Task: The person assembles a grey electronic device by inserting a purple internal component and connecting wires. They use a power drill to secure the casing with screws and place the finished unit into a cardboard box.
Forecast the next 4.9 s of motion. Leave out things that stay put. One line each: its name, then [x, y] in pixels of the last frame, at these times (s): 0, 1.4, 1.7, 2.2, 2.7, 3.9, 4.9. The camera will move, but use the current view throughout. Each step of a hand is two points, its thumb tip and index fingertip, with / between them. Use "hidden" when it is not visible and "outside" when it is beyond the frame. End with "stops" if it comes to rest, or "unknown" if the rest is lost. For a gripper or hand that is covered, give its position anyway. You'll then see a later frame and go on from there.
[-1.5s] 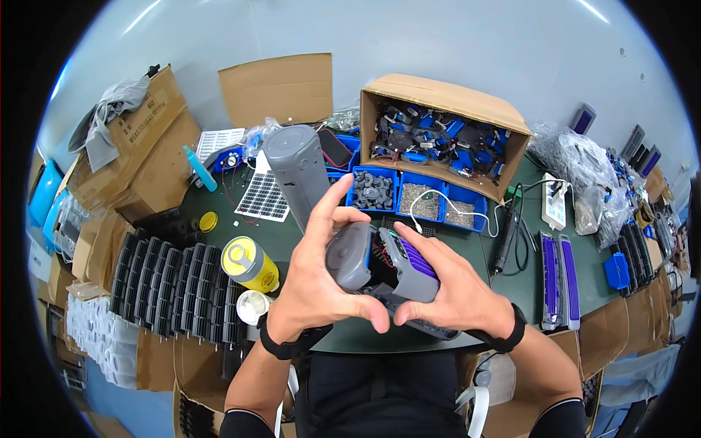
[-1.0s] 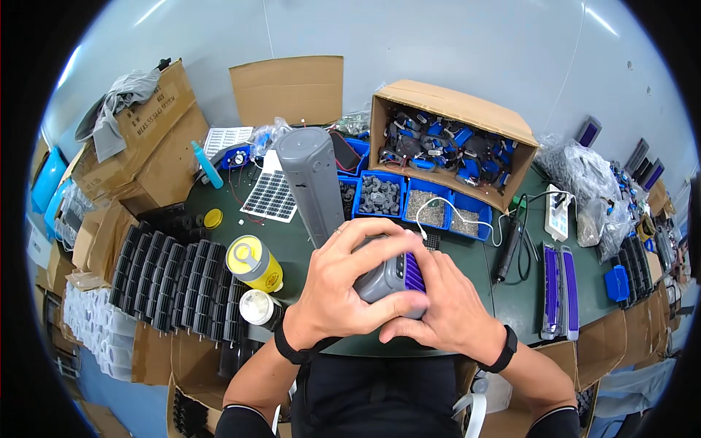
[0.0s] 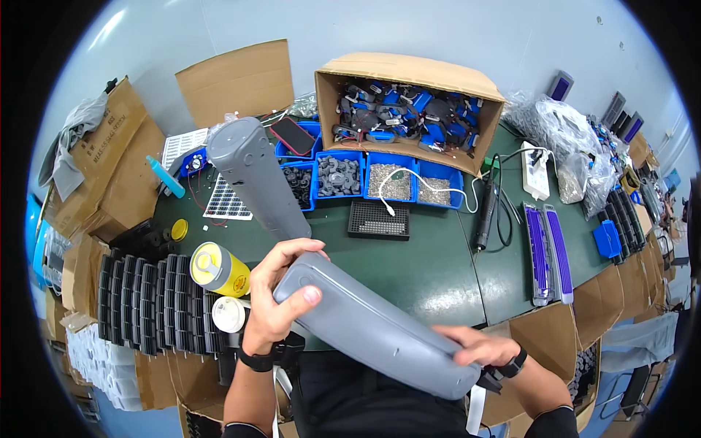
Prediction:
grey tower device with purple grille: [372, 328] [396, 302] [384, 281] [385, 279] [396, 277] stops
left hand: [315, 291]/[315, 244] [323, 279]/[318, 273] [319, 253]/[316, 265] [313, 254]/[323, 253] [341, 248]/[332, 238] [387, 187]/[392, 187] [410, 311]/[409, 294]
right hand: [463, 363]/[418, 325] [469, 324]/[464, 279] [447, 246]/[447, 248] [450, 242]/[450, 224] [471, 247]/[483, 235] [476, 263]/[480, 245] [427, 318]/[425, 308]

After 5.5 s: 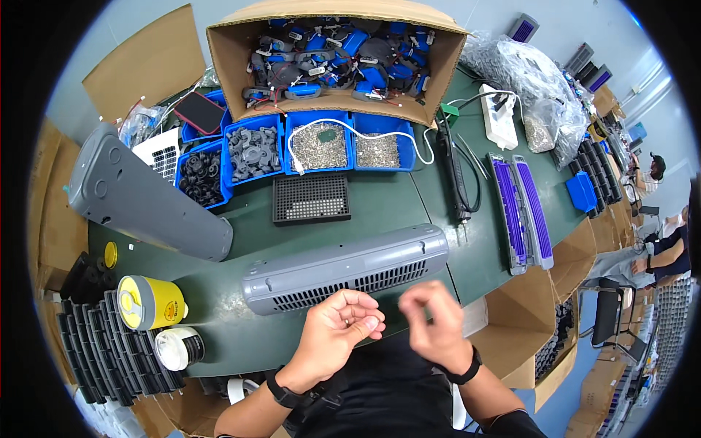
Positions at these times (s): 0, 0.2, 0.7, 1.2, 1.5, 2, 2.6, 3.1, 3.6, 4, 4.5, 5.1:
left hand: [375, 319]/[373, 306] [373, 321]/[371, 309] [365, 325]/[361, 312] [356, 335]/[351, 317] [339, 330]/[335, 317] [323, 332]/[322, 318] [320, 331]/[318, 316] [296, 330]/[294, 317] [274, 333]/[272, 320] [291, 335]/[290, 320] [321, 293]/[311, 270] [332, 241]/[337, 228]
right hand: [408, 300]/[409, 297] [436, 275]/[437, 272] [422, 291]/[427, 287] [370, 340]/[372, 335] [367, 303]/[373, 296] [357, 312]/[360, 306] [339, 335]/[331, 334] [315, 324]/[309, 325] [299, 310]/[294, 310] [307, 339]/[292, 335] [416, 248]/[415, 245] [428, 230]/[422, 228]

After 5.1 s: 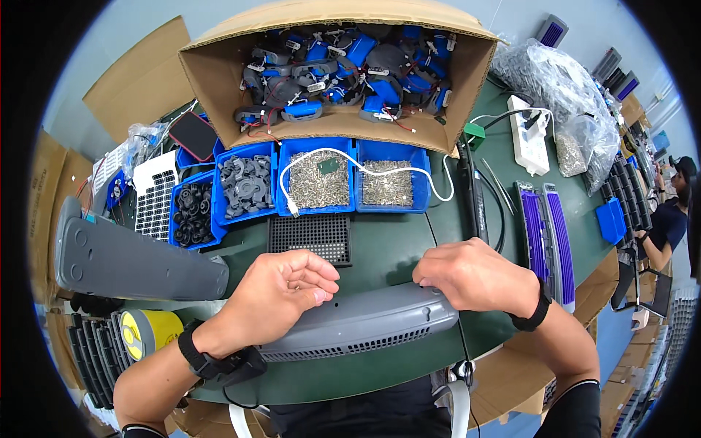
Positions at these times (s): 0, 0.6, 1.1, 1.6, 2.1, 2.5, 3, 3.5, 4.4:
grey tower device with purple grille: [350, 323] [350, 323] [350, 323] [350, 323] [350, 323] [350, 323] [346, 324] [363, 324] [375, 316]
black electric screwdriver: [473, 203] [473, 203] [473, 203] [473, 203] [473, 203] [473, 203] [473, 203] [473, 203] [553, 298]
left hand: [325, 295]/[332, 280] [338, 302]/[339, 276] [303, 293]/[314, 267] [254, 287]/[251, 267] [267, 300]/[258, 277] [268, 301]/[258, 275] [240, 291]/[248, 282] [316, 311]/[306, 299] [344, 295]/[326, 266]
right hand: [437, 281]/[430, 279] [451, 291]/[431, 284] [483, 312]/[479, 305] [473, 312]/[470, 305] [475, 312]/[472, 304] [474, 312]/[471, 304] [464, 315]/[462, 306] [467, 279]/[465, 258] [569, 274]/[567, 219]

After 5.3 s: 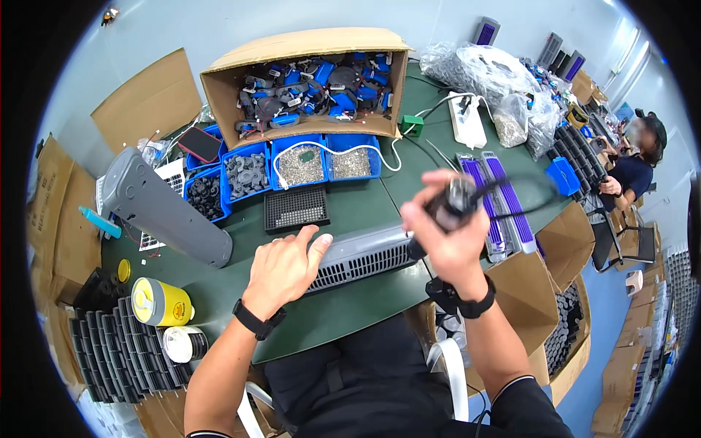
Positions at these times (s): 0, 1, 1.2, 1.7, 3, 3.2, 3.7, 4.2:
grey tower device with purple grille: [350, 256] [358, 256] [341, 263] [342, 264] [375, 257] [399, 246] [407, 244] [411, 242]
black electric screwdriver: [447, 214] [478, 218] [435, 229] [393, 217] [336, 276] [315, 242] [318, 251] [323, 253]
left hand: [324, 240]/[313, 233] [336, 237]/[319, 228] [319, 234]/[304, 214] [303, 247]/[300, 242] [305, 246]/[314, 240] stops
right hand: [406, 204]/[425, 177] [440, 203]/[458, 161] [405, 217]/[423, 170] [352, 209]/[371, 181] [297, 272]/[309, 228] [276, 240]/[289, 209] [279, 250]/[290, 216] [284, 254]/[293, 219]

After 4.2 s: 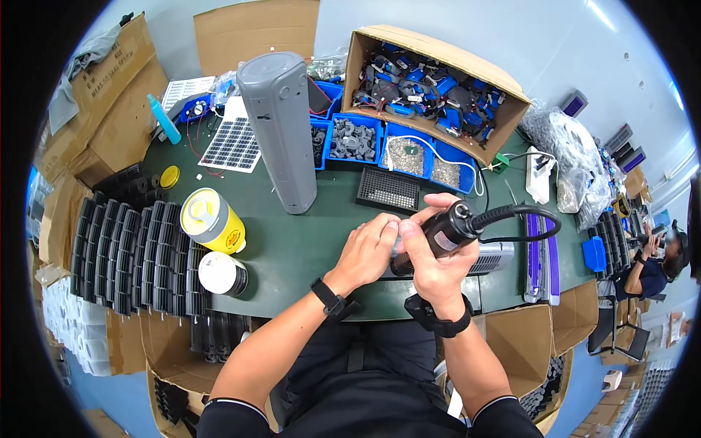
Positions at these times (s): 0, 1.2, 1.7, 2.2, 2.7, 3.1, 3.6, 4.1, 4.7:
grey tower device with purple grille: [482, 257] [480, 259] [430, 267] [423, 262] [473, 262] [470, 259] [408, 263] stops
black electric screwdriver: [440, 235] [435, 240] [462, 188] [447, 184] [424, 212] [427, 201] [426, 189] [487, 196] [477, 206]
left hand: [392, 224]/[397, 223] [394, 229]/[398, 224] [376, 238]/[374, 224] [373, 244]/[373, 222] [375, 247]/[372, 217] [375, 245]/[372, 217] [376, 244]/[372, 218] [364, 246]/[358, 219] [356, 247]/[356, 217]
right hand: [403, 224]/[428, 198] [390, 236]/[411, 209] [426, 174]/[448, 141] [409, 176]/[430, 147] [368, 219]/[396, 172] [377, 206]/[409, 168] [381, 199]/[405, 160] [467, 183]/[489, 159] [442, 205]/[468, 182]

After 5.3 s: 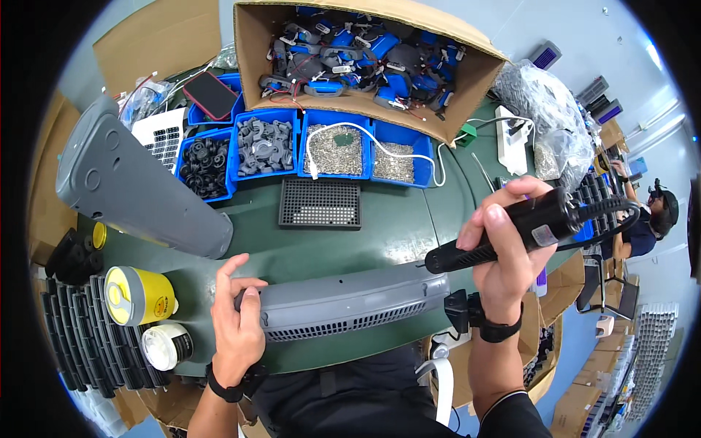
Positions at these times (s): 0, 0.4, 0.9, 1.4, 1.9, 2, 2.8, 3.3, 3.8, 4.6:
grey tower device with purple grille: [350, 303] [348, 304] [349, 302] [348, 303] [349, 303] [348, 303] [359, 331] [354, 341] [356, 342] [345, 318]
black electric screwdriver: [509, 230] [489, 241] [482, 235] [483, 237] [480, 239] [478, 240] [471, 244] [462, 233] stops
left hand: [250, 293]/[244, 257] [246, 296]/[242, 269] [247, 295]/[244, 272] [247, 295]/[244, 273] [247, 294]/[243, 274] [248, 293]/[244, 272] [303, 372]/[242, 318] [289, 365]/[242, 343] [261, 349]/[236, 297] [223, 296]/[264, 309]
right hand: [486, 209]/[511, 182] [455, 225]/[491, 206] [448, 222]/[483, 197] [447, 227]/[482, 198] [446, 226]/[480, 203] [447, 224]/[479, 200] [458, 216]/[471, 195] [467, 267]/[467, 240] [470, 317]/[441, 269] [433, 319]/[436, 266]

